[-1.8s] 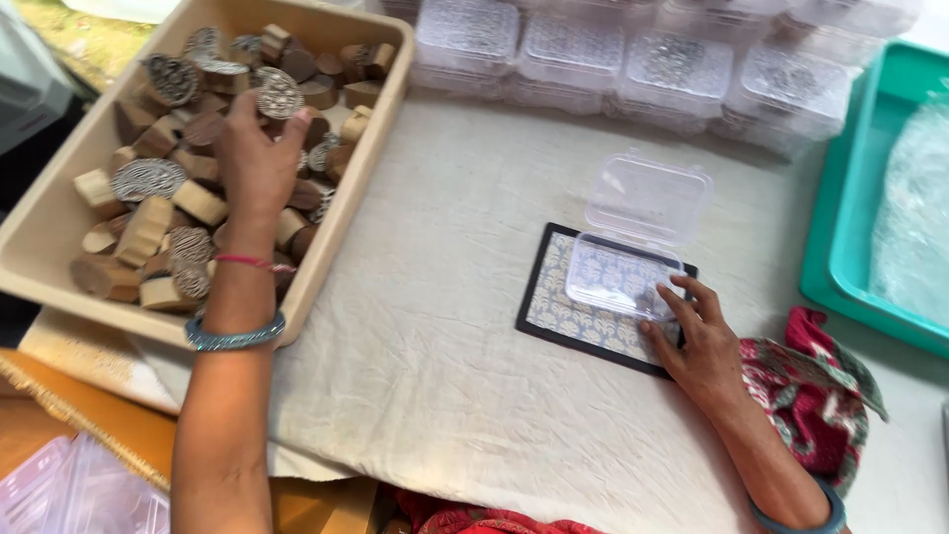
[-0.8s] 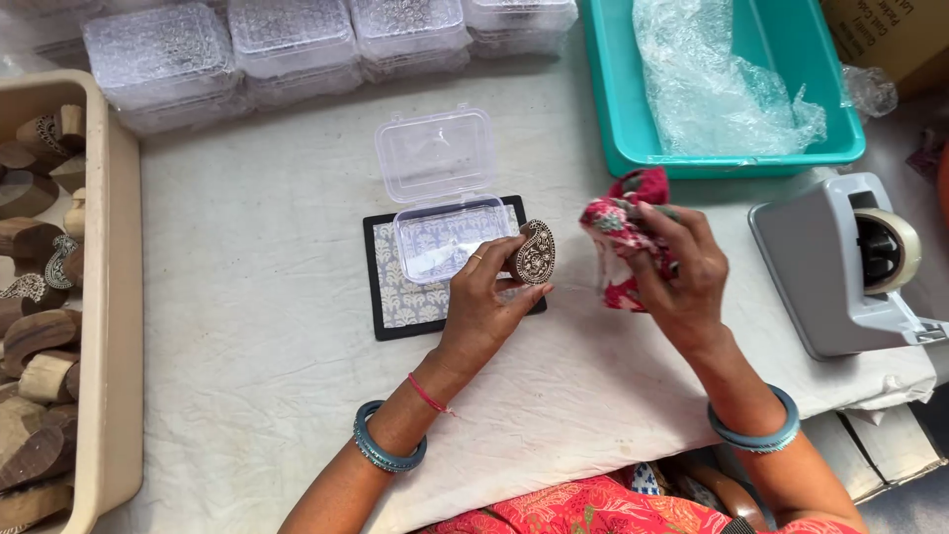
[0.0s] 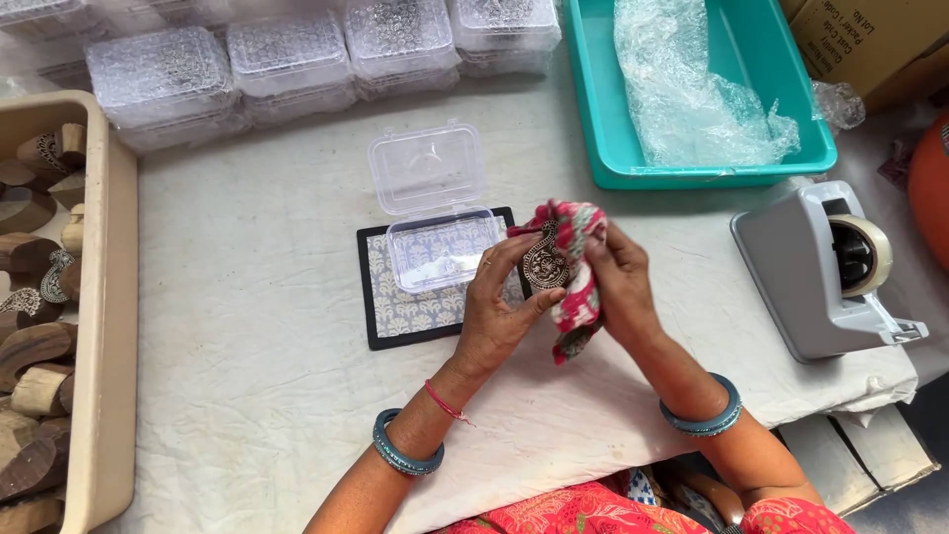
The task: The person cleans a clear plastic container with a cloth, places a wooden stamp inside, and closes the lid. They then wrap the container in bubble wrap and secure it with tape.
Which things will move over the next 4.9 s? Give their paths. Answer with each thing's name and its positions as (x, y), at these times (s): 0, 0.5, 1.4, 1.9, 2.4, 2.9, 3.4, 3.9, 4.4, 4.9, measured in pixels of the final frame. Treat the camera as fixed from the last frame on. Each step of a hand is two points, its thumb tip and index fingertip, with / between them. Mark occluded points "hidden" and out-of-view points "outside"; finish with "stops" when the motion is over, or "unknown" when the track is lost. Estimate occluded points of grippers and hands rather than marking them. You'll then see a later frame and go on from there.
carved paisley wooden stamp: (544, 261) (553, 277) (556, 314) (547, 273) (558, 264) (530, 257) (464, 235) (464, 240) (453, 243) (445, 247)
red floral cloth: (574, 270) (586, 278) (578, 293) (560, 269) (584, 291) (558, 265) (619, 227) (612, 234) stops
left hand: (565, 294)/(542, 241) (566, 304)/(551, 241) (546, 289)/(547, 251) (524, 272)/(528, 248) (551, 289)/(545, 232) (515, 262)/(537, 254) (494, 251)/(446, 234) (484, 267)/(442, 240) (437, 287)/(426, 283) (437, 287)/(416, 267)
right hand: (591, 236)/(576, 219) (600, 244)/(579, 222) (582, 280)/(571, 263) (548, 304)/(554, 245) (581, 269)/(577, 251) (562, 283)/(561, 256) (542, 250)/(545, 207) (468, 235)/(463, 212) (450, 237)/(462, 218) (445, 270)/(445, 228)

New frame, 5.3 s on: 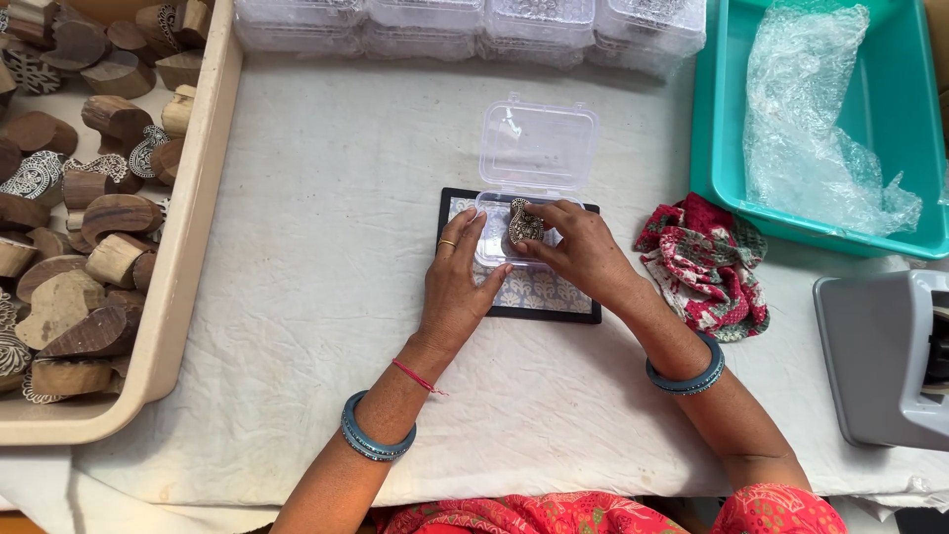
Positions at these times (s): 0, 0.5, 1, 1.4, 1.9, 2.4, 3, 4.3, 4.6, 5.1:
clear plastic container with hinged lid: (528, 230) (528, 230) (530, 226) (531, 225) (527, 225) (528, 228) (530, 228) (525, 238) (532, 240) (550, 236)
left hand: (512, 270)/(486, 219) (512, 267)/(473, 201) (485, 272)/(481, 192) (484, 274)/(487, 209) (504, 271)/(488, 213) (504, 280)/(488, 194) (502, 272)/(482, 230) (502, 295)/(480, 193) (516, 279)/(508, 219) (483, 237)/(479, 195)
right hand: (519, 248)/(525, 208) (617, 135)/(623, 110) (565, 255)/(560, 234) (553, 263)/(548, 239) (553, 281)/(561, 196) (552, 283)/(561, 198) (552, 277)/(564, 201) (547, 291)/(568, 193) (545, 282)/(562, 200) (747, 146)/(767, 125)

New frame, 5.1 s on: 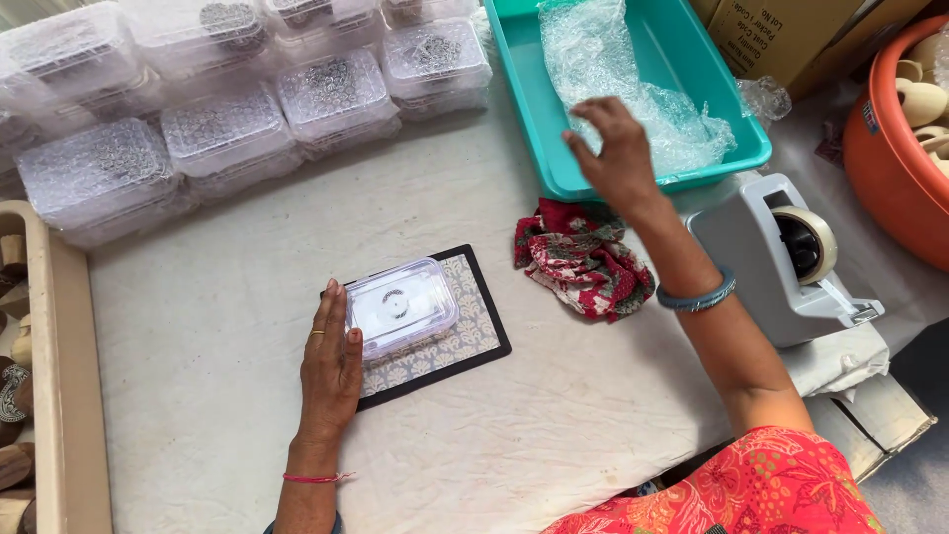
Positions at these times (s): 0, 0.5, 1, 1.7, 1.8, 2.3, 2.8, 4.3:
bubble wrap sheet: (615, 82) (625, 89) (633, 92) (590, 75) (605, 91) (423, 109) (336, 152) (346, 250)
crumpled bubble wrap sheet: hidden hidden hidden (655, 129) (668, 123) (606, 84) (613, 109) (613, 109)
left hand: (354, 330)/(346, 287) (368, 327)/(348, 287) (414, 289)/(384, 246) (557, 143)/(551, 144) (506, 157)/(501, 150) (308, 165)/(328, 170) (179, 209)/(204, 226) (216, 369)/(191, 312)
right hand: (562, 142)/(569, 117) (692, 29)/(687, 38) (706, 38)/(694, 47) (682, 40)/(688, 42) (724, 20)/(731, 27) (650, 70)/(676, 12) (494, 148)/(509, 116) (393, 98)/(404, 110)

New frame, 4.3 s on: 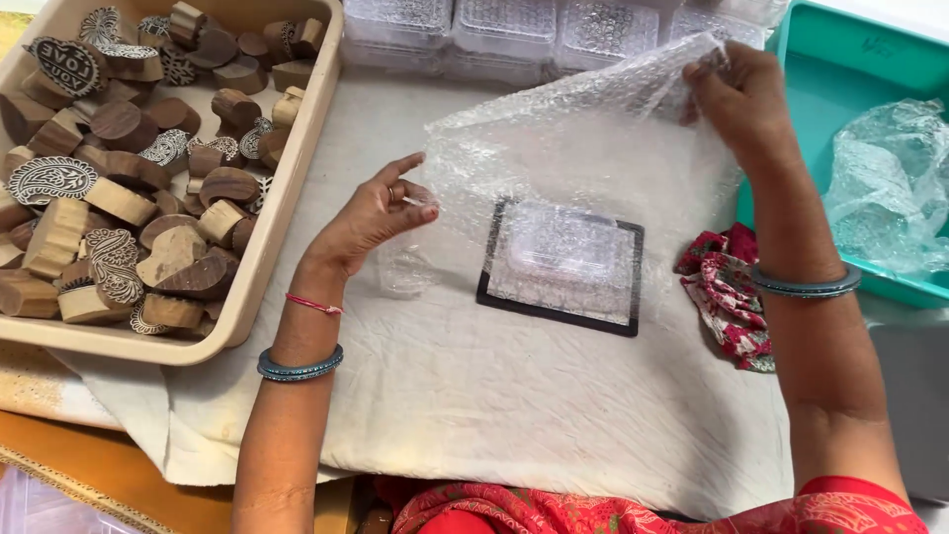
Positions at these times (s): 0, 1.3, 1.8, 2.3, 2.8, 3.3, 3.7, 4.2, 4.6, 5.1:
bubble wrap sheet: (571, 178) (618, 216) (578, 227) (570, 235) (592, 245) (593, 246) (593, 246) (577, 244) stops
left hand: (436, 214)/(426, 163) (360, 418)/(346, 413) unknown
right hand: (688, 66)/(688, 83) (510, 221)/(490, 190) (460, 320)/(442, 273) (623, 248)/(636, 203) (639, 289)/(648, 240) (635, 286)/(649, 236) (657, 266)/(671, 223) (641, 275)/(654, 229) (577, 249)/(596, 194) (585, 287)/(606, 205)

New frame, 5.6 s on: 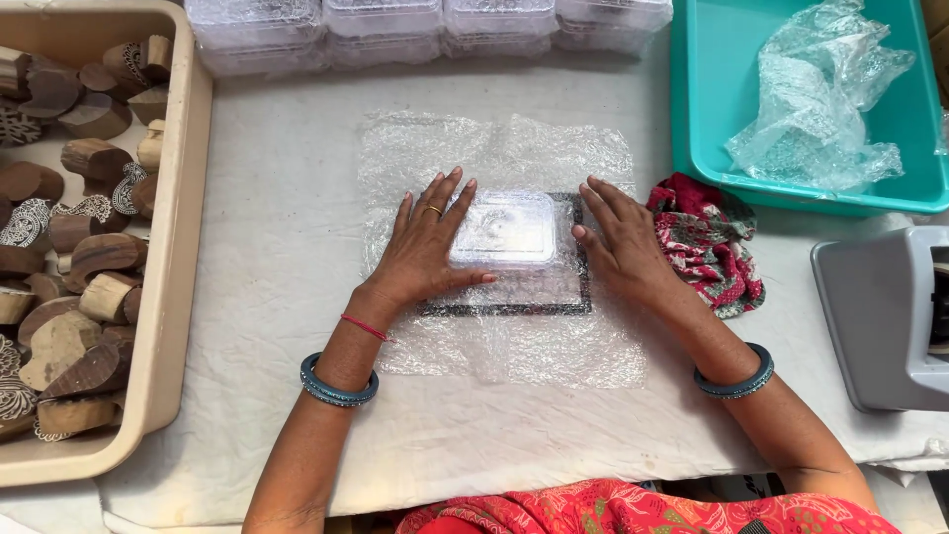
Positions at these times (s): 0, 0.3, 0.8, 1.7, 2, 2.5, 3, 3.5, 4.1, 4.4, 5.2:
bubble wrap sheet: (501, 248) (495, 245) (498, 242) (508, 246) (499, 227) (506, 244) (488, 255) (499, 278) (500, 274) (499, 276) (499, 256)
left hand: (495, 290)/(473, 184) (487, 294)/(463, 180) (468, 292)/(447, 170) (436, 184)/(442, 190) (406, 175)/(421, 185) (368, 293)/(357, 254) (463, 243)/(468, 157) (455, 255)/(459, 250) (463, 259)/(474, 248) (478, 279)/(489, 239) (499, 287)/(483, 256)
right hand: (575, 234)/(579, 190) (515, 272)/(528, 182) (528, 288)/(543, 183) (577, 186)/(572, 197) (588, 187)/(578, 196) (672, 237)/(679, 189) (505, 250)/(529, 162) (600, 257)/(584, 243) (577, 249)/(563, 221) (539, 294)/(529, 251) (523, 226)/(528, 223)

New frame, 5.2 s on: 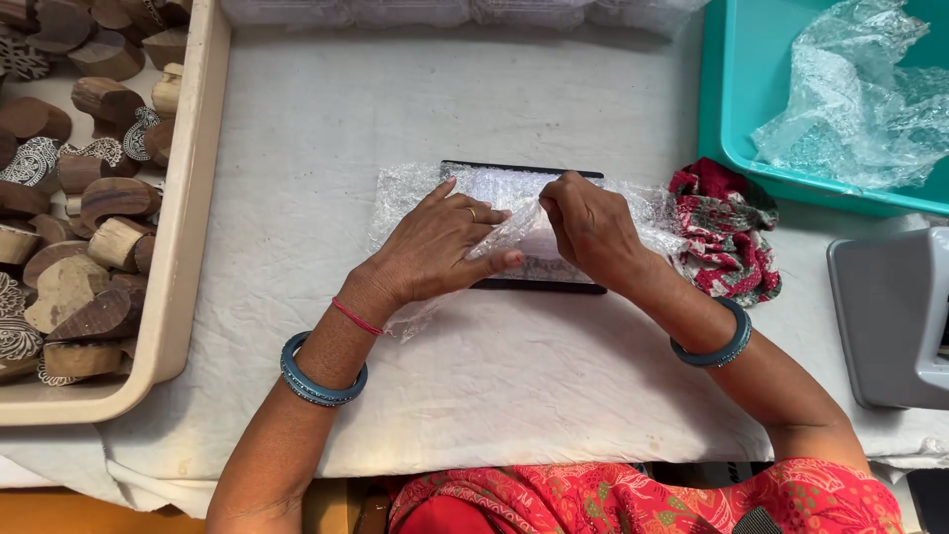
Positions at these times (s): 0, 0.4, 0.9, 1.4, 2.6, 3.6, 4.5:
bubble wrap sheet: (522, 230) (520, 219) (517, 216) stops
left hand: (521, 261)/(502, 231) (491, 235)/(483, 234) (494, 223)/(472, 224) (377, 193)/(363, 182) (512, 200)/(506, 147) (508, 202)/(506, 147) (495, 191)/(487, 186)
right hand: (547, 203)/(553, 199) (544, 183)/(552, 180) (525, 197)/(535, 187) (532, 189)/(530, 173) (581, 178)/(583, 154) (558, 207)/(564, 179) (562, 196)/(571, 187)

